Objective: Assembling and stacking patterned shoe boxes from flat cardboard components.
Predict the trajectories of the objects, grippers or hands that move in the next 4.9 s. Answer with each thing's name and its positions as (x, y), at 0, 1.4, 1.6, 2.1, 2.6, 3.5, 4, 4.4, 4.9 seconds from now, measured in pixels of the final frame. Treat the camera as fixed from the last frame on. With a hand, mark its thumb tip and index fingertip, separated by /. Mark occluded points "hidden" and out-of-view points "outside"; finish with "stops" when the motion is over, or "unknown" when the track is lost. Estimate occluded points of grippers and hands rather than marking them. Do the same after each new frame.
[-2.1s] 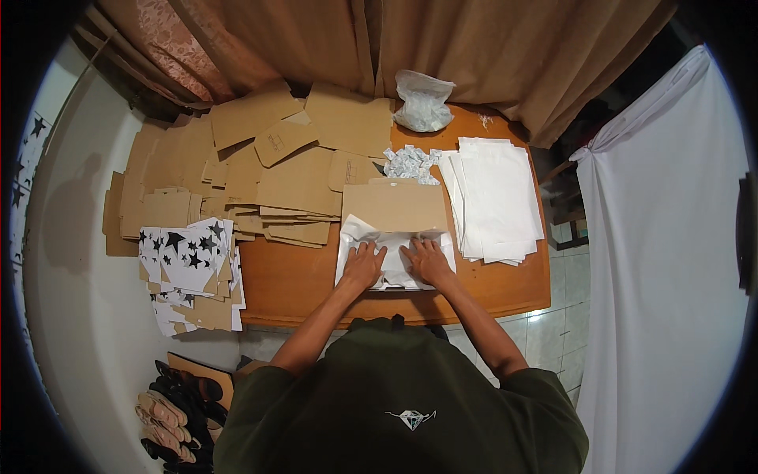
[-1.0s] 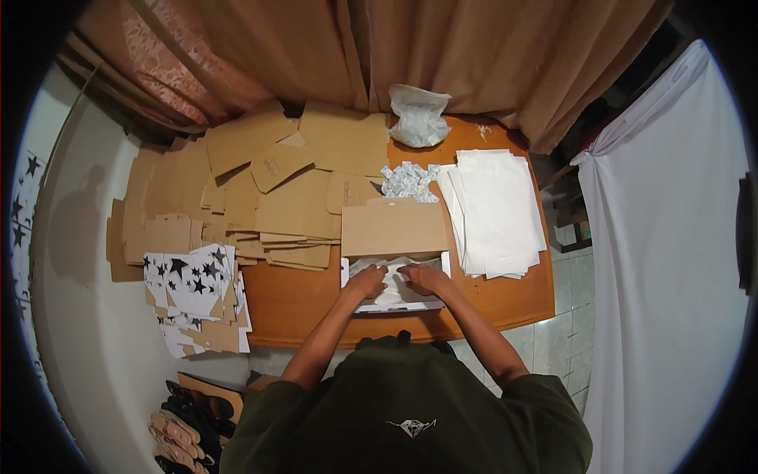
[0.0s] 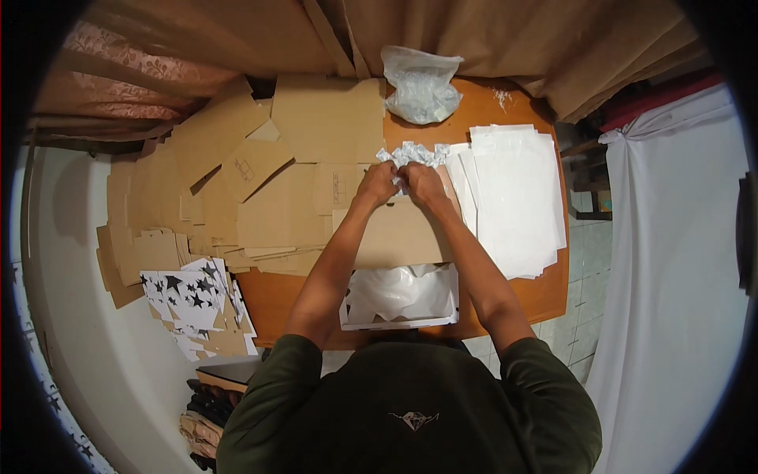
star-patterned shoe box: (399, 273) (399, 273) (393, 268) (393, 273) (394, 300) (395, 286) stops
small silica gel packet: (399, 180) (380, 278) (387, 305) (387, 305) hidden hidden hidden hidden hidden
left hand: (392, 186)/(388, 177) (383, 278)/(379, 267) (352, 236)/(340, 220) (334, 234)/(311, 216) (335, 303)/(334, 295) (379, 313)/(381, 301) (379, 313)/(382, 306) (384, 316)/(387, 308) (390, 314)/(388, 309)
right hand: (403, 180)/(398, 176) (406, 281)/(408, 271) (429, 237)/(439, 218) (445, 222)/(460, 199) (452, 280)/(458, 268) (408, 311)/(407, 297) (409, 311)/(405, 301) (413, 318)/(401, 311) (409, 318)/(402, 312)

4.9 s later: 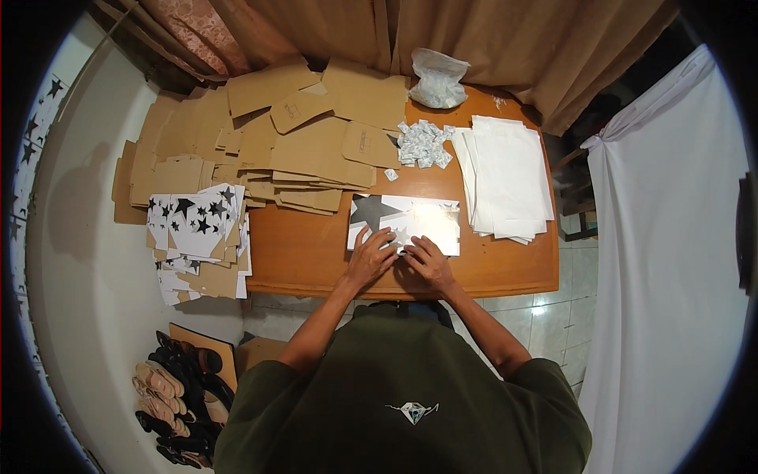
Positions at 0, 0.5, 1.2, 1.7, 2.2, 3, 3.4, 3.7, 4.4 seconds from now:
star-patterned shoe box: (404, 225) (404, 226) (404, 225) (403, 226) (402, 227) (398, 241) (372, 281) (312, 328) (179, 416)
left hand: (394, 257)/(394, 250) (395, 257)/(395, 251) (394, 256)/(394, 251) (394, 257)/(394, 251) (402, 257)/(395, 250) (444, 281)/(406, 279) (404, 314)/(365, 321) (360, 357)/(317, 372) (248, 441)/(213, 457)
right hand: (412, 264)/(406, 255) (415, 264)/(408, 251) (410, 255)/(411, 250) (411, 256)/(411, 252) (443, 228)/(441, 216) (448, 252)/(438, 216) (415, 279)/(396, 239) (365, 317)/(331, 278) (240, 400)/(182, 366)

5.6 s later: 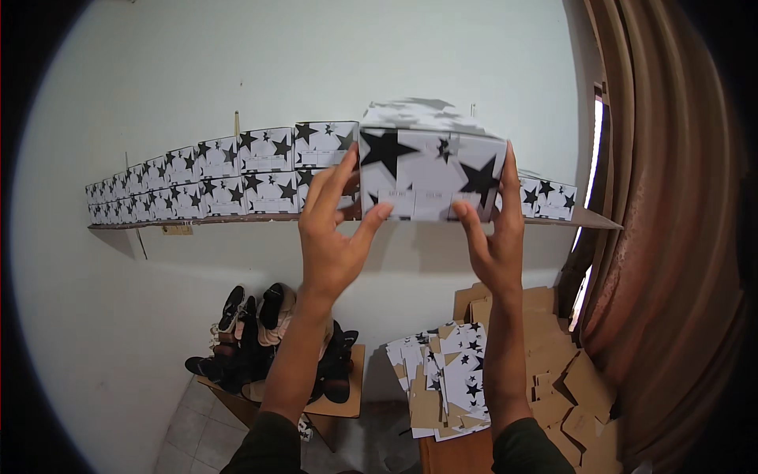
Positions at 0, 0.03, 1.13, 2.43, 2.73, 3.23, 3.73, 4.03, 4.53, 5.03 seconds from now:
star-patterned shoe box: (431, 164) (430, 159) (401, 134) (393, 143) (393, 143) (393, 143) (387, 147) hidden hidden hidden
left hand: (386, 210)/(355, 152) (386, 200)/(356, 143) (381, 148)/(364, 117) (388, 182)/(374, 149) unknown
right hand: (454, 206)/(503, 152) (453, 196)/(501, 144) (422, 145)/(449, 117) (407, 170)/(422, 143) (403, 172)/(422, 143) (402, 175)/(424, 143) (436, 238)/(457, 205) (474, 328)/(493, 308) (477, 421)/(492, 413) (476, 417)/(491, 413)

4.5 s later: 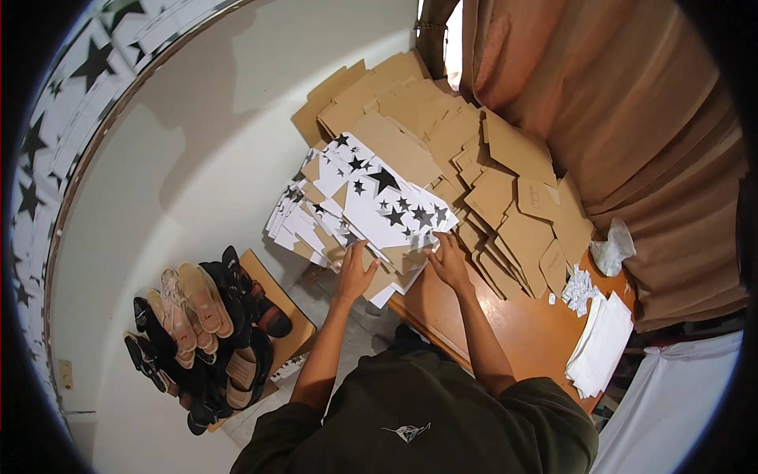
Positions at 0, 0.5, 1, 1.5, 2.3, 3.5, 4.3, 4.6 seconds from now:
star-patterned cardboard box blank: (386, 199) (388, 194) (386, 191) (393, 191) (519, 260) (580, 386) (581, 371) (580, 364)
left hand: (377, 261)/(366, 240) (398, 251)/(391, 229) (408, 252)/(393, 227) (379, 237)/(402, 207) (511, 268)/(503, 267) (575, 363)/(587, 339) (577, 352)/(580, 315) (585, 352)/(589, 309)
right hand: (427, 250)/(436, 231) (419, 239)/(430, 225) (423, 224)/(428, 228) (464, 195)/(464, 199) (499, 331)/(525, 305) (611, 386)/(601, 387) (615, 371)/(619, 362) (594, 364)/(609, 351)

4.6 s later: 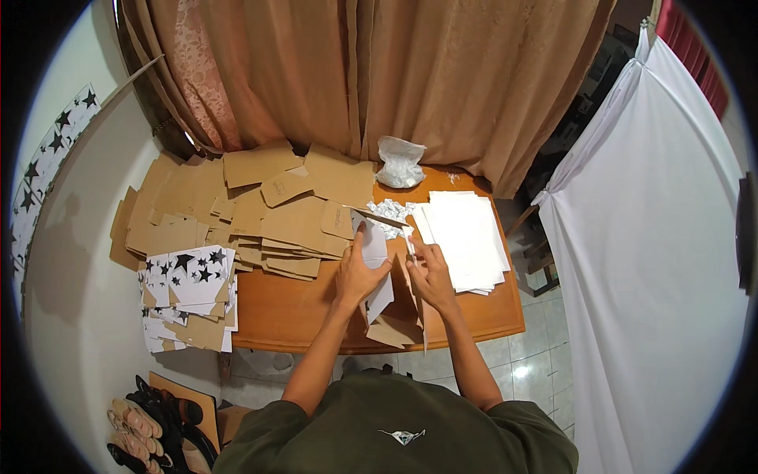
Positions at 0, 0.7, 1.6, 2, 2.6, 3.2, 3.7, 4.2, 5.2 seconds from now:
star-patterned cardboard box blank: (391, 275) (381, 283) (391, 268) (392, 262) (393, 258) (393, 259) (388, 271) (384, 278) (382, 253)
left hand: (389, 261)/(359, 227) (383, 279)/(362, 239) (394, 280)/(377, 234) (393, 269)/(370, 229) (392, 287)/(382, 251) (393, 300)/(387, 254) (374, 271)/(362, 248) (363, 240)/(356, 226) (373, 244)/(369, 223)
right hand: (406, 263)/(410, 239) (386, 267)/(397, 238) (391, 246)/(409, 224) (392, 264)/(402, 229) (393, 256)/(403, 232) (391, 258)/(405, 233) (385, 269)/(395, 244) (378, 278)/(384, 253) (382, 256)/(389, 230)

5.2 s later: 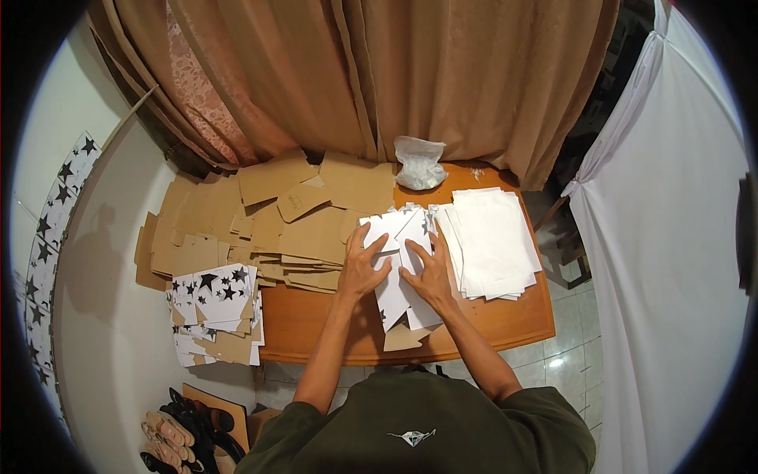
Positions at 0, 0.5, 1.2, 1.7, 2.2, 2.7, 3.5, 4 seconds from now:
star-patterned cardboard box blank: (402, 268) (398, 267) (397, 270) (414, 253) (410, 254) stops
left hand: (391, 259)/(386, 237) (389, 246)/(377, 227) (391, 248)/(376, 229) (392, 321)/(393, 304) (393, 284)/(387, 283) (400, 286)/(394, 282) (398, 286)/(392, 280) (396, 285)/(385, 278)
right hand: (402, 271)/(408, 242) (398, 269)/(404, 241) (398, 270)/(406, 240) (415, 250)/(431, 223) (409, 251)/(427, 224) (411, 246)/(430, 221) (409, 250)/(427, 225) (406, 250)/(424, 226)

